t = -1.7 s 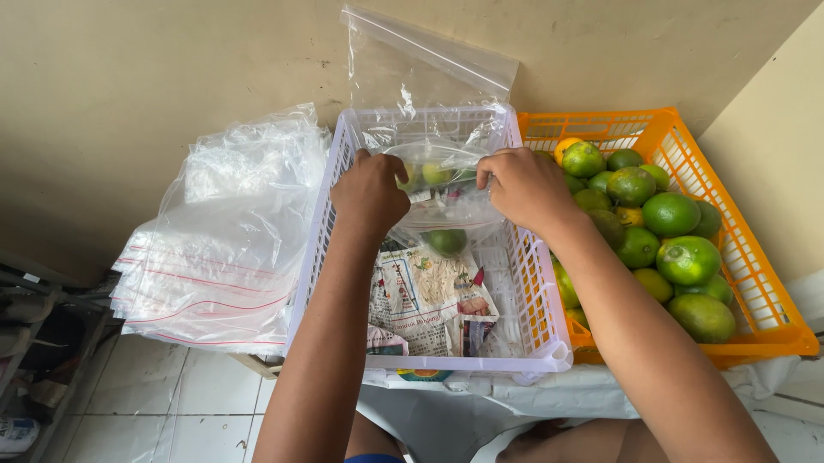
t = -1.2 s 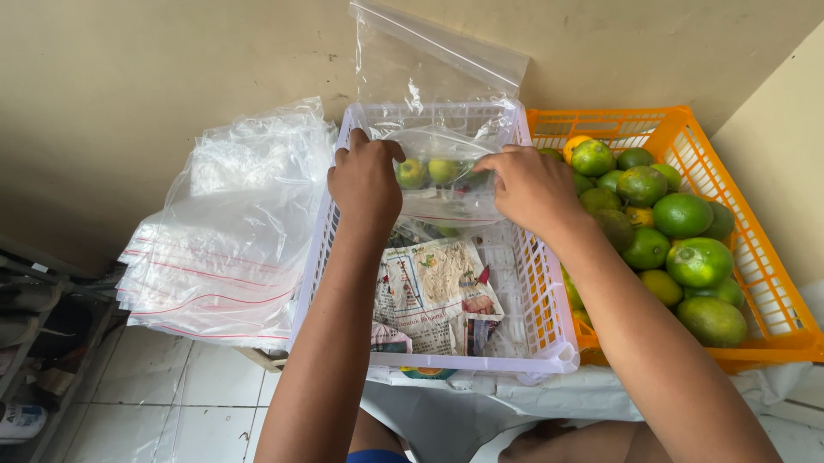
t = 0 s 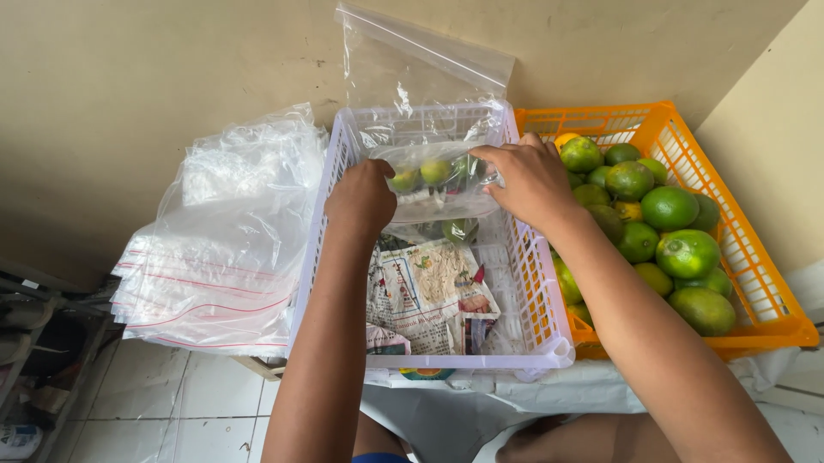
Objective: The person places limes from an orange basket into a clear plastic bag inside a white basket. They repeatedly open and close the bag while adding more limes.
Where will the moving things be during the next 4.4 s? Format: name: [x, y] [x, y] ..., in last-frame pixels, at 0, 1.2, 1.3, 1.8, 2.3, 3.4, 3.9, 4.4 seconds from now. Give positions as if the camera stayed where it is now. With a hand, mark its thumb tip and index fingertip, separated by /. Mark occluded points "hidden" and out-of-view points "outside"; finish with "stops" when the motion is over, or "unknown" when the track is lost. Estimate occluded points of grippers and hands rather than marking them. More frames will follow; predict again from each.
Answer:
clear plastic zip bag: [438, 195] [443, 205] [442, 204] [445, 202] [449, 202] [454, 201] [451, 196] [454, 204]
bright green lime: [579, 156] [579, 156] [579, 156] [579, 156] [579, 156] [499, 129] [437, 211] [431, 227]
left hand: [383, 193]/[391, 176] [382, 202]/[392, 193] [376, 201]/[393, 187] [378, 203]/[389, 183] [379, 208]/[389, 181] [403, 192]/[396, 172] [400, 189]/[408, 169] [401, 210]/[415, 171]
right hand: [493, 188]/[474, 158] [505, 187]/[480, 177] [505, 187]/[476, 179] [501, 210]/[473, 177] [493, 166]/[481, 166] [491, 156]/[512, 102] [451, 229]/[429, 202] [448, 248]/[417, 226]

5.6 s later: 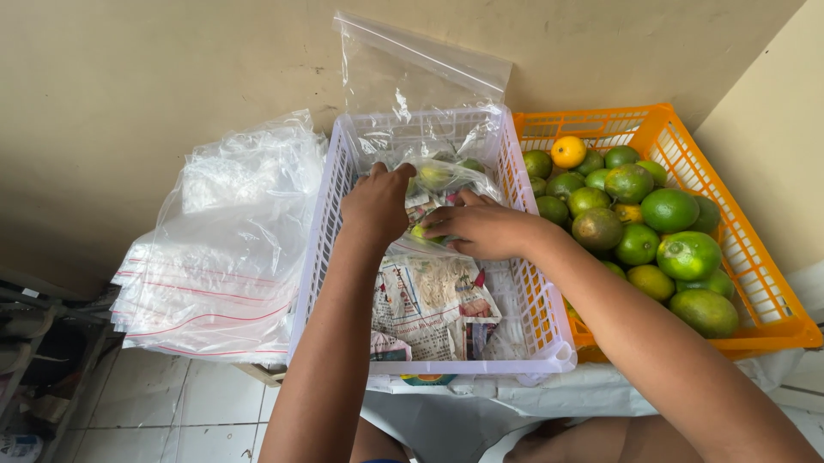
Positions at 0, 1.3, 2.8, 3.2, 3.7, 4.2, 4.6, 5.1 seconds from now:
bright green lime: [426, 233] [435, 240] stops
left hand: [387, 206]/[411, 177] [399, 186]/[416, 159] [368, 210]/[387, 198] [383, 208]/[393, 191] [364, 187]/[372, 194] [383, 199]/[387, 198] [377, 207]/[399, 169] [389, 210]/[395, 175]
right hand: [451, 246]/[427, 242] [486, 175]/[474, 151] [501, 212]/[470, 186] [493, 220]/[476, 190] [503, 197]/[475, 193] [503, 219]/[472, 184] [499, 214]/[468, 180] [568, 169]/[593, 160]

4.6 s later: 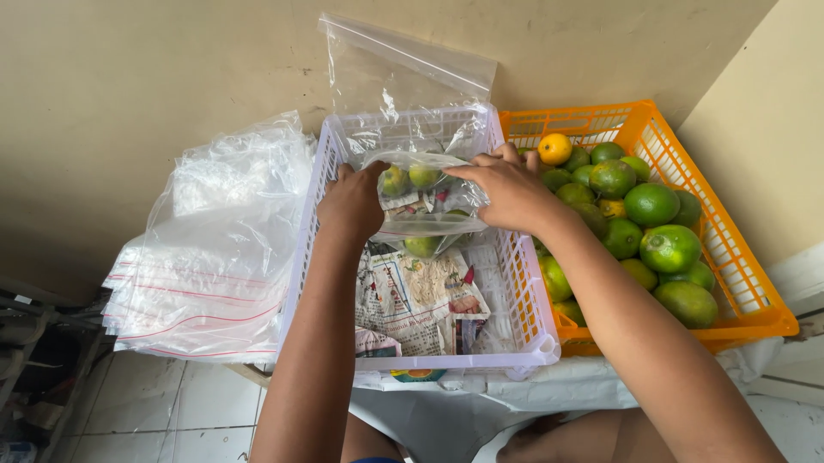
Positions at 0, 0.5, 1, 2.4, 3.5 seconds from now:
mottled dark green lime: [612, 179] hidden hidden [402, 221] [387, 238]
left hand: [365, 206]/[386, 168] [376, 209]/[382, 174] [382, 211]/[381, 173] [392, 210]/[396, 174] [359, 196]/[371, 166]
right hand: [484, 211]/[453, 178] [552, 166]/[577, 156] [591, 173]/[591, 163] [428, 232]/[400, 206] [477, 187]/[469, 156]

